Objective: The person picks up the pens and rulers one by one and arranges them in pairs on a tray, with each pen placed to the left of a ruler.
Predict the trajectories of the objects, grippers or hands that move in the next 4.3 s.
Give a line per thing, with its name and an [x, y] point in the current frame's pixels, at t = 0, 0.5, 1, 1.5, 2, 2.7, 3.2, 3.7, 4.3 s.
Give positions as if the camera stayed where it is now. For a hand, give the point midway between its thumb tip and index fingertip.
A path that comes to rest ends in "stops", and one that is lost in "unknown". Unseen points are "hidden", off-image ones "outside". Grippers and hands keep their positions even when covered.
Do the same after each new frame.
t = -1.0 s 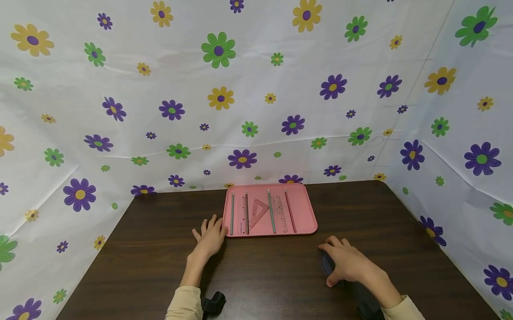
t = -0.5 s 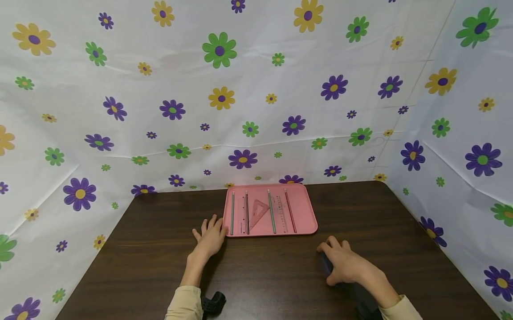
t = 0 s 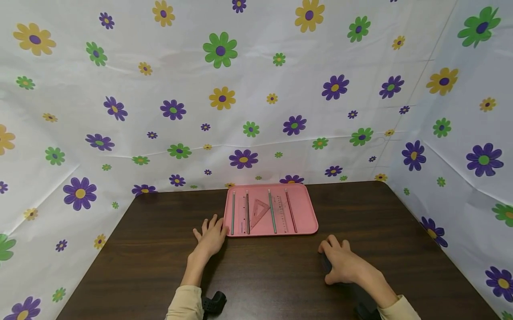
translucent blue protractor: [327, 262] [327, 261] [327, 258] [327, 254] [325, 246] [318, 234] [312, 224] [307, 217] [301, 212]
right hand: [327, 270] [328, 267] [328, 264] [328, 260] [325, 249] [318, 236] [312, 226] [306, 217] [300, 211]

